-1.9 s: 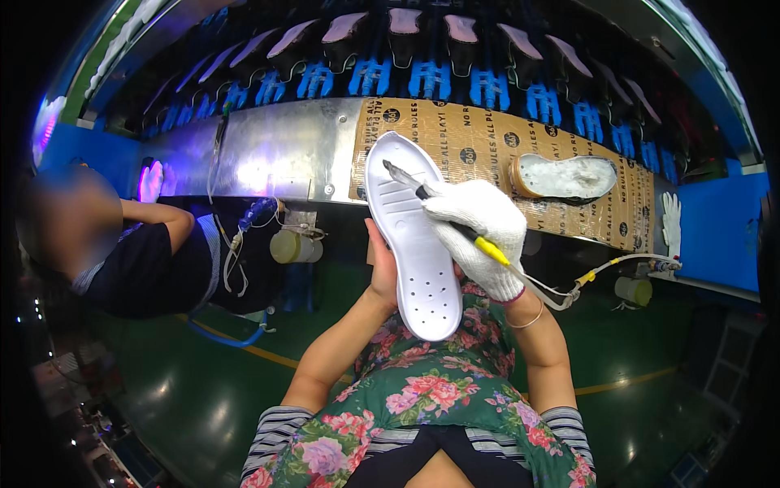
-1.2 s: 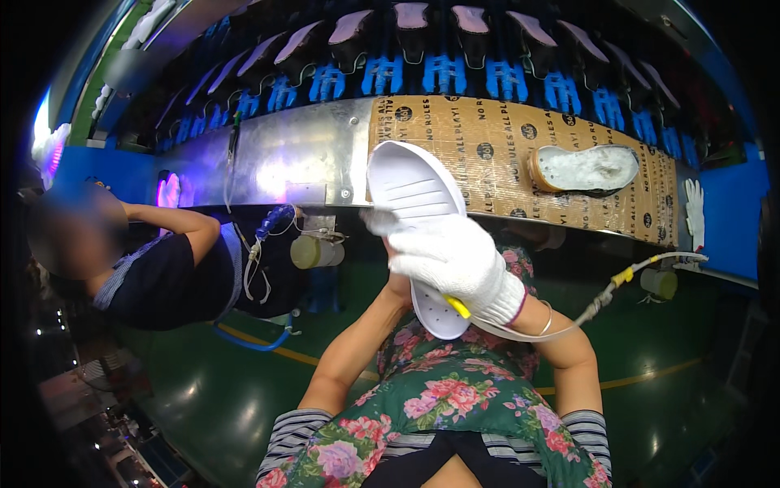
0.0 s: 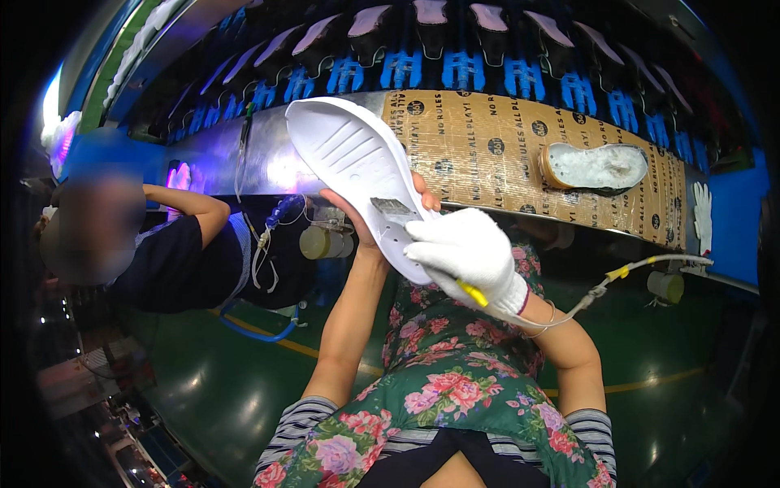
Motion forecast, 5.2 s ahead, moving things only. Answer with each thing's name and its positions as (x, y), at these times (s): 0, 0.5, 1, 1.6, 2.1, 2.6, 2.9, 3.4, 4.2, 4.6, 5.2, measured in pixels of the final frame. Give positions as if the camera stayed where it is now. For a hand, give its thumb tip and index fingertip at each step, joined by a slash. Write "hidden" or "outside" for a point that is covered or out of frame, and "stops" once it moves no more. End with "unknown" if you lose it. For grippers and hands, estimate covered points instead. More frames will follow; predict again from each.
white shoe sole: (366, 189) (361, 179) (420, 173) (462, 183) (376, 162) (434, 226) (451, 228) (429, 207) (378, 164) (387, 148) (444, 147)
yellow and black glue brush with hose: (436, 254) (426, 299) (435, 292) (440, 261) (488, 209) (477, 221) (470, 208) (437, 234) (427, 268) (438, 265) (428, 294)
left hand: (313, 195)/(402, 159) (292, 179)/(383, 135) (347, 157)/(449, 172) (453, 155)/(464, 170) (341, 160)/(375, 132) (383, 230)/(452, 213) (410, 236)/(458, 209) (398, 230)/(439, 203) (343, 189)/(424, 157) (332, 177)/(423, 139) (339, 137)/(463, 144)
right hand: (419, 259)/(410, 251) (412, 306)/(398, 300) (425, 301)/(411, 294) (433, 266)/(417, 257) (482, 207)/(480, 190) (460, 232)/(461, 214) (461, 213)/(448, 189) (431, 239)/(415, 222) (420, 284)/(407, 271) (425, 270)/(411, 259) (421, 305)/(404, 299)

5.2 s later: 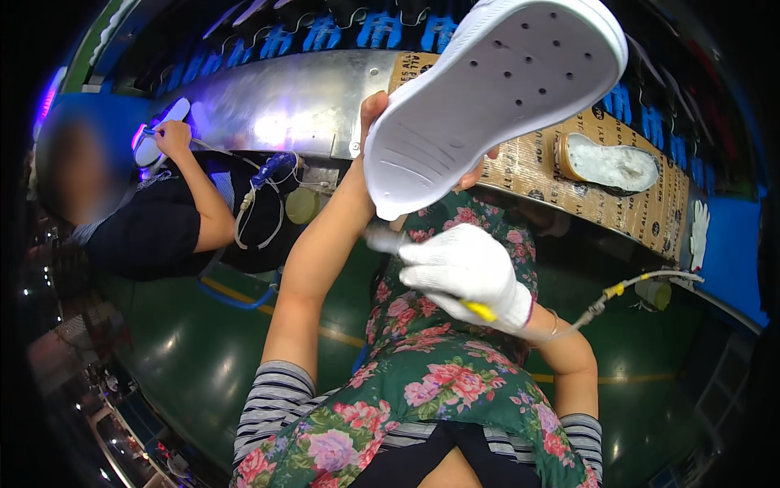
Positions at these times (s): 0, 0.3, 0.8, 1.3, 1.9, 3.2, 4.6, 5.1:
white shoe sole: (469, 116) (486, 120) (442, 95) (439, 85) (452, 146) hidden hidden hidden
white shoe sole: hidden hidden hidden hidden hidden hidden (447, 251) (452, 208)
yellow and black glue brush with hose: (433, 276) (439, 263) (451, 259) (443, 263) (521, 142) (553, 201) (484, 212) (462, 204)
left hand: (349, 89)/(490, 117) (375, 81)/(491, 108) (335, 86)/(477, 82) (349, 85)/(467, 75) (395, 132)/(468, 129) unknown
right hand: (423, 287)/(406, 280) (434, 267)/(416, 257) (432, 271)/(424, 259) (426, 273)/(413, 263) (507, 143)/(503, 125) (538, 197)/(540, 182) (464, 216)/(463, 198) (453, 197)/(439, 179)

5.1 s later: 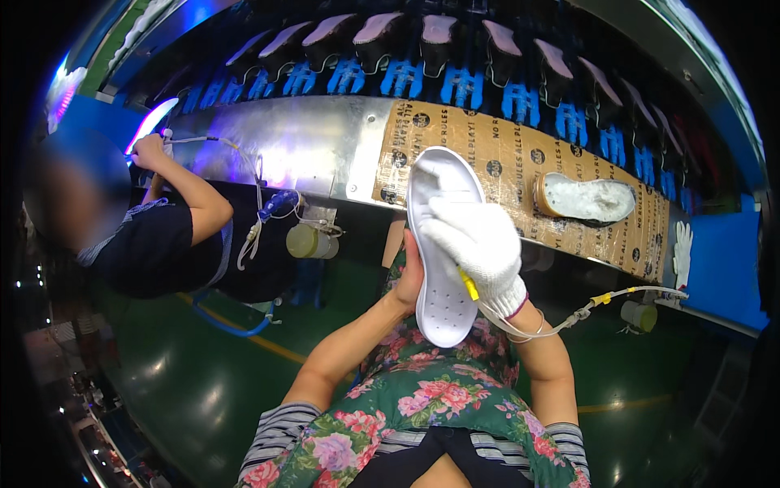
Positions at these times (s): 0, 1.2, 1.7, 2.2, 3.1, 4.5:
white shoe sole: (441, 248) (383, 201) (356, 170) (354, 163) (441, 179) (434, 223)
yellow and black glue brush with hose: (448, 244) (430, 273) (419, 273) (420, 290) (408, 283) (468, 222)
left hand: (402, 226)/(457, 214) (330, 197)/(414, 178) (308, 184)/(404, 155) (289, 166)/(389, 137) (405, 151)/(437, 169) (385, 228)/(444, 210)
right hand: (441, 238)/(429, 223) (415, 283)/(408, 276) (413, 282)/(401, 271) (405, 301)/(399, 297) (403, 285)/(389, 280) (457, 230)/(450, 210)

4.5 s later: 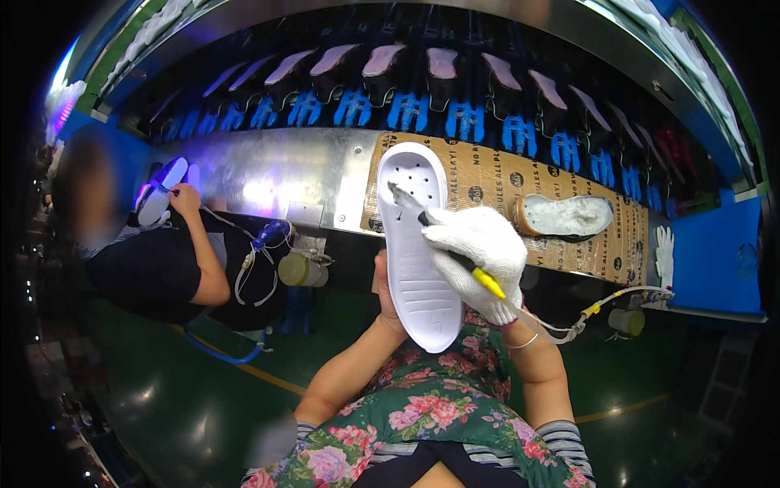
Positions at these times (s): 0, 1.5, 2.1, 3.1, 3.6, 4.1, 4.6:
white shoe sole: (418, 248) (375, 199) (375, 182) (424, 183) (424, 231) (445, 29) outside
yellow and black glue brush with hose: (448, 242) (425, 262) (421, 292) (413, 316) (484, 208) (548, 264) (530, 264)
left hand: (373, 254)/(427, 235) (330, 217)/(406, 183) (312, 193)/(409, 179) (332, 168)/(435, 184) (375, 222)/(438, 224) (314, 38)/(483, 6) outside
right hand: (439, 250)/(432, 232) (407, 278)/(402, 266) (400, 305)/(395, 297) (401, 320)/(394, 314) (466, 216)/(463, 208) (543, 264)/(548, 251) (525, 259)/(527, 248)

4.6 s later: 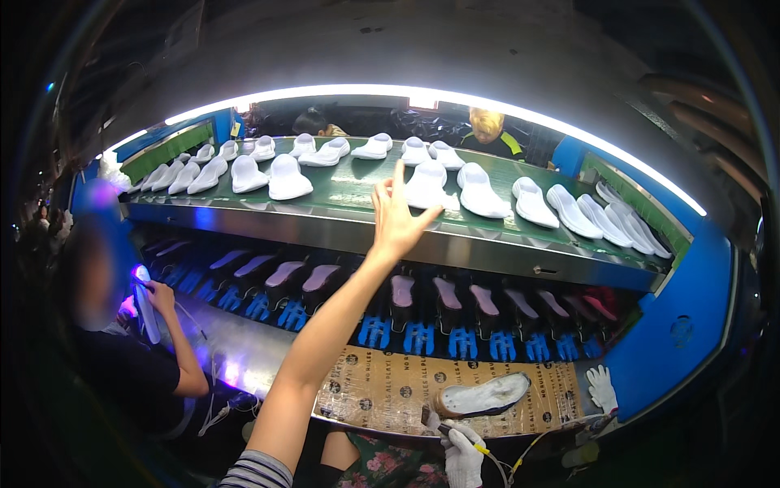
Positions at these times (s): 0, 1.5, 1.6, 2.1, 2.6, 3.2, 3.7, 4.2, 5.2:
yellow and black glue brush with hose: (456, 436) (489, 401) (489, 401) (498, 408) (502, 409) (485, 402) (481, 399) (477, 409) (491, 409)
left hand: (442, 213)/(400, 166) (306, 462)/(313, 453) (319, 466)/(323, 458) (308, 466)/(308, 470) outside outside outside outside outside
right hand: (451, 433)/(451, 424) (499, 404)/(499, 391) (498, 402)/(499, 388) (509, 411)/(507, 401) (513, 412)/(510, 402) (493, 401)/(494, 391) (491, 399)/(491, 389) (486, 410)/(483, 401) (498, 408)/(498, 397)

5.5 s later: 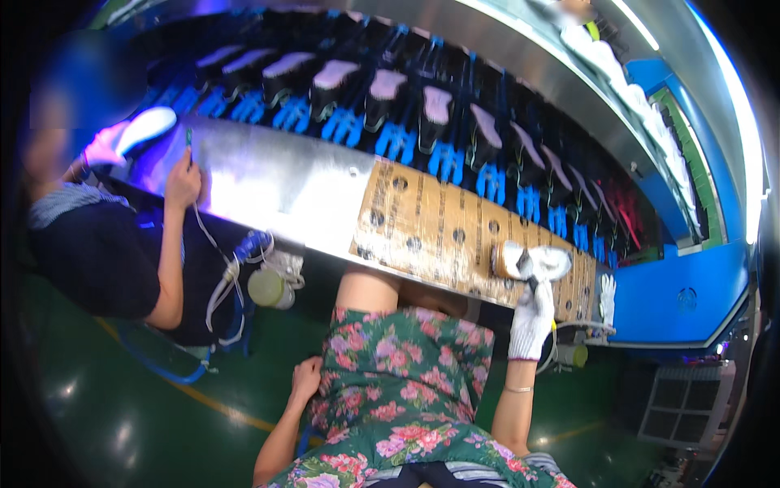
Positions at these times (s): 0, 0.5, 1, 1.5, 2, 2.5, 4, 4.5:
white shoe sole: hidden outside outside (436, 242) (416, 210) (413, 285) (388, 274) (377, 263)
yellow and black glue brush with hose: (534, 287) (529, 286) (525, 283) (525, 281) (534, 273) (466, 282) (427, 330) (429, 308)
left hand: (320, 358)/(320, 354) (400, 135)/(412, 111) (406, 25)/(401, 14) (394, 185)/(410, 170) (409, 205)/(412, 200) (374, 268)/(423, 268) (344, 261)/(397, 251) (318, 260)/(402, 250)
right hand: (544, 290)/(546, 277) (534, 290)/(537, 281) (530, 285)/(534, 278) (531, 287)/(535, 279) (541, 277)/(543, 266) (455, 290)/(457, 276) (414, 326)/(409, 311) (417, 320)/(412, 307)

